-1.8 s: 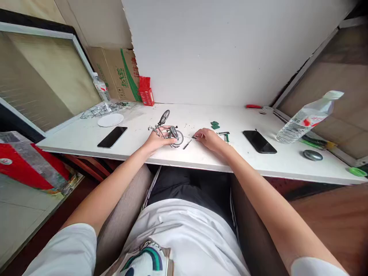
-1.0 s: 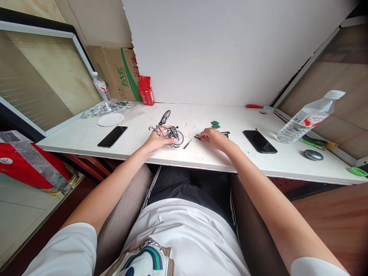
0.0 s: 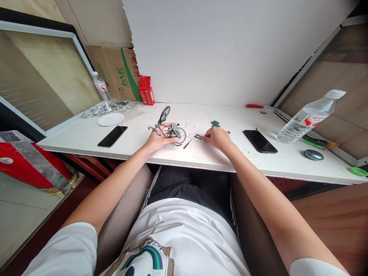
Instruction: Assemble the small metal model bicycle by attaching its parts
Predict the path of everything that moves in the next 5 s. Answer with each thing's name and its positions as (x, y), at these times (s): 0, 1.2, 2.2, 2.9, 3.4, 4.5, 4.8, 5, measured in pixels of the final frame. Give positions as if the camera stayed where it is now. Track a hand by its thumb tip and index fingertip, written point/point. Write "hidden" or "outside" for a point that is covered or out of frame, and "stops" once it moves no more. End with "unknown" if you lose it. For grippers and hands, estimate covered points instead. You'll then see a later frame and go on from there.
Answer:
small metal model bicycle: (169, 130) (171, 131) (170, 131) (173, 132) (171, 132) (171, 135) stops
left hand: (180, 140)/(175, 125) (184, 142)/(177, 128) (184, 143)/(177, 128) (184, 144)/(179, 129) (185, 141)/(177, 128) (183, 140)/(178, 131) stops
right hand: (201, 137)/(204, 138) (188, 135)/(191, 136) (186, 140)/(187, 141) (183, 136)/(194, 145) (184, 138)/(187, 137) (183, 139)/(186, 142) (184, 138)/(191, 146) (185, 138)/(189, 145)

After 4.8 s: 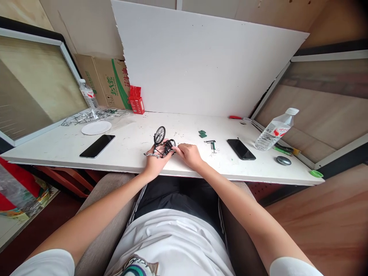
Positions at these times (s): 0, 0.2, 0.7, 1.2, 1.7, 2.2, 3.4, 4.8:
right hand: (173, 147)/(180, 155) (174, 147)/(178, 154) (174, 147)/(174, 149) (174, 147)/(174, 149) (173, 149)/(173, 149) (173, 148)/(173, 147) (173, 148)/(175, 149) (172, 149)/(170, 150)

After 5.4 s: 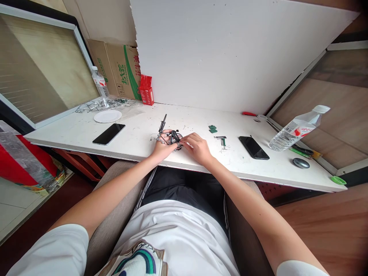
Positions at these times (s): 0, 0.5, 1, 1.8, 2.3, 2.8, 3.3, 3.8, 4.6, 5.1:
right hand: (182, 142)/(180, 143) (182, 141)/(181, 143) (183, 140)/(185, 145) (184, 141)/(185, 145) (183, 140)/(187, 148) (182, 140)/(188, 149) (182, 141)/(184, 145) (182, 143)/(180, 144) stops

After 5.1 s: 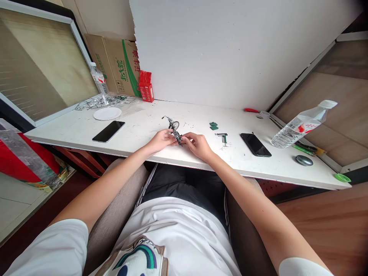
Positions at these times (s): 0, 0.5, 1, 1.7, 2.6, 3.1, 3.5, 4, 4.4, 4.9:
small metal model bicycle: (175, 131) (183, 130) (184, 129) (183, 130) (184, 130) (183, 131) (183, 131) (185, 131) (184, 130) (181, 129)
left hand: (179, 139)/(176, 132) (177, 140)/(177, 133) (181, 143)/(177, 133) (181, 142)/(178, 136) (179, 142)/(175, 140) stops

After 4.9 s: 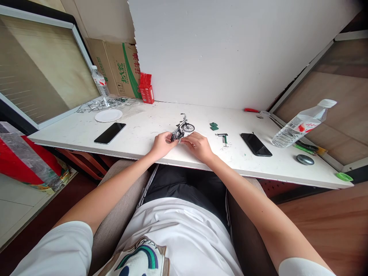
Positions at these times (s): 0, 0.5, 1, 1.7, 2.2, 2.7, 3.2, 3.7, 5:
right hand: (183, 141)/(180, 141) (183, 140)/(181, 142) (183, 141)/(180, 142) (183, 140)/(182, 141) (182, 140)/(183, 141) (184, 140)/(185, 141) (185, 139)/(188, 143) (182, 140)/(184, 144) (185, 138)/(189, 148)

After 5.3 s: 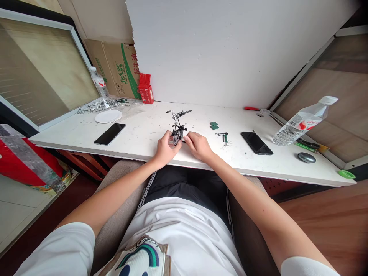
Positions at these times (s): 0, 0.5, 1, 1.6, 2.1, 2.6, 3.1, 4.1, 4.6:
right hand: (184, 137)/(188, 143) (184, 138)/(191, 144) (184, 136)/(186, 143) (184, 137)/(186, 140) (183, 138)/(185, 139) (185, 136)/(186, 142) (184, 136)/(190, 144) (180, 143)/(181, 143) (179, 144)/(183, 139)

